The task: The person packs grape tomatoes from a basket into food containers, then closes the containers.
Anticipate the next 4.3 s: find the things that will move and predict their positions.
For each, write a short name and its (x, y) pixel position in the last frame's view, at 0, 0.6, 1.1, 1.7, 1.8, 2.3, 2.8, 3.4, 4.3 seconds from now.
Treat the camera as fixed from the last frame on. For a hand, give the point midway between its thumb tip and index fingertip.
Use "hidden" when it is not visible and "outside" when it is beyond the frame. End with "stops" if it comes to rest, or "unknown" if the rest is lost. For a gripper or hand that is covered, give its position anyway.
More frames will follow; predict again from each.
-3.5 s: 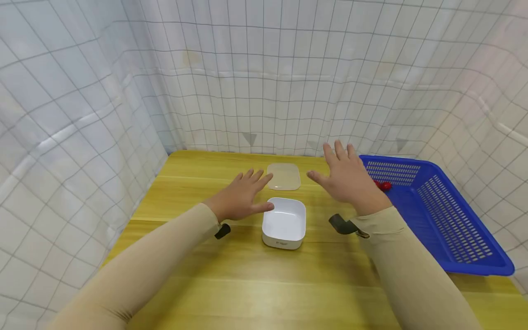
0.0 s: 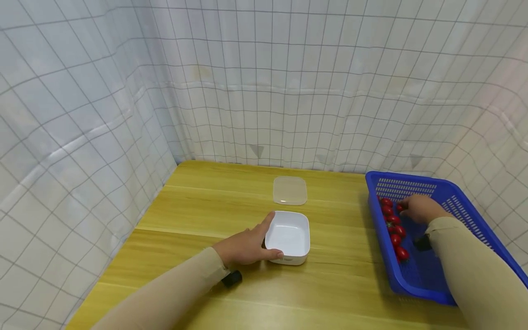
red grape tomato: (400, 208) (406, 197) (402, 180) (366, 176) (359, 178) (329, 194) (313, 208) (300, 219) (288, 228)
right hand: (391, 211) (397, 200) (389, 185) (354, 179) (348, 180) (318, 198) (302, 213) (289, 226) (278, 235)

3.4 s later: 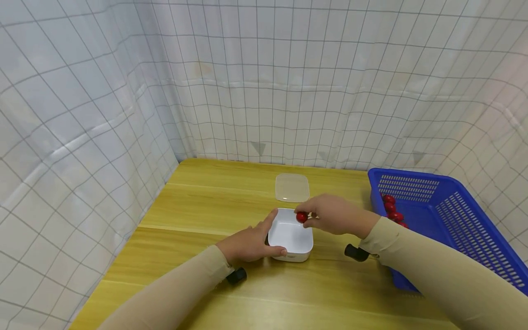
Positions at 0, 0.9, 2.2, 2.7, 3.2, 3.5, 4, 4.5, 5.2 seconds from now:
red grape tomato: (302, 216) (290, 225) (277, 243) stops
right hand: (291, 223) (280, 232) (285, 217) (351, 177) (386, 196) (388, 202) (381, 206) (380, 210) (385, 211)

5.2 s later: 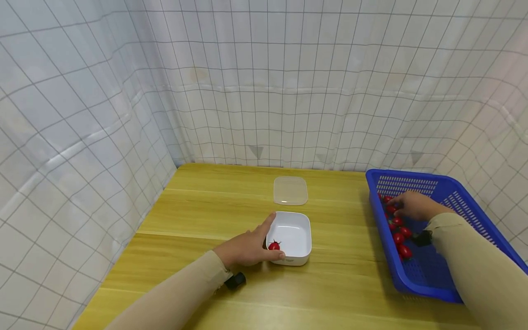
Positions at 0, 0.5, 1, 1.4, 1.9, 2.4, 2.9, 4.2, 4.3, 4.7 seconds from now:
red grape tomato: (392, 209) (392, 209) (393, 207) (394, 201) (390, 187) (362, 186) (334, 198) (298, 225) (296, 226) (293, 229)
right hand: (384, 212) (384, 211) (384, 208) (385, 202) (381, 188) (353, 186) (325, 201) (288, 228) (288, 230) (285, 233)

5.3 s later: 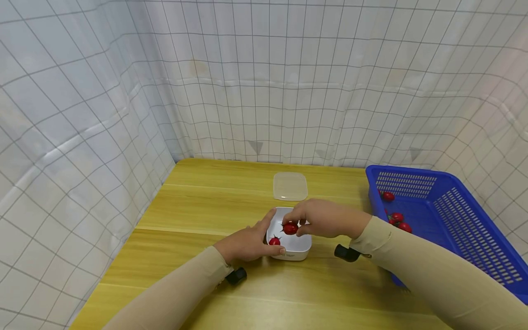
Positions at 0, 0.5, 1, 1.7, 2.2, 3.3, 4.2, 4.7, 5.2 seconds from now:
red grape tomato: (388, 196) (388, 196) (388, 196) (388, 196) (388, 196) (388, 196) (389, 198) (391, 195) (395, 188)
right hand: (283, 233) (279, 236) (277, 237) (280, 222) (338, 173) (383, 197) (378, 201) (380, 198) (384, 190)

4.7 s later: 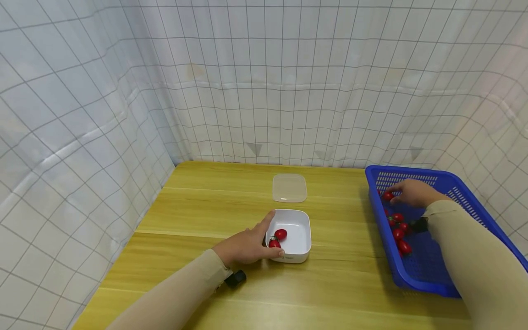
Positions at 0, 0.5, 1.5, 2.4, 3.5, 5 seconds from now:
red grape tomato: (389, 195) (392, 189) (356, 181) (302, 215) (290, 231) (298, 250)
right hand: (380, 199) (383, 190) (347, 182) (293, 217) (284, 235) (280, 236)

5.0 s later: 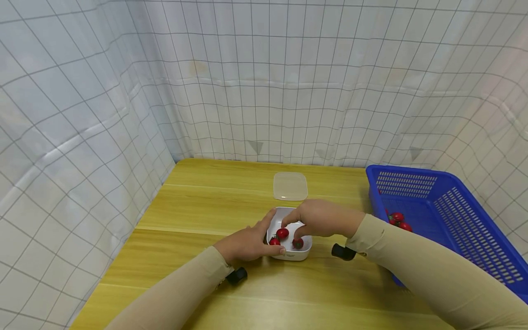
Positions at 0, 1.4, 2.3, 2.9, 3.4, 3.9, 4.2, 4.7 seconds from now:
right hand: (281, 234) (386, 206) (393, 219) stops

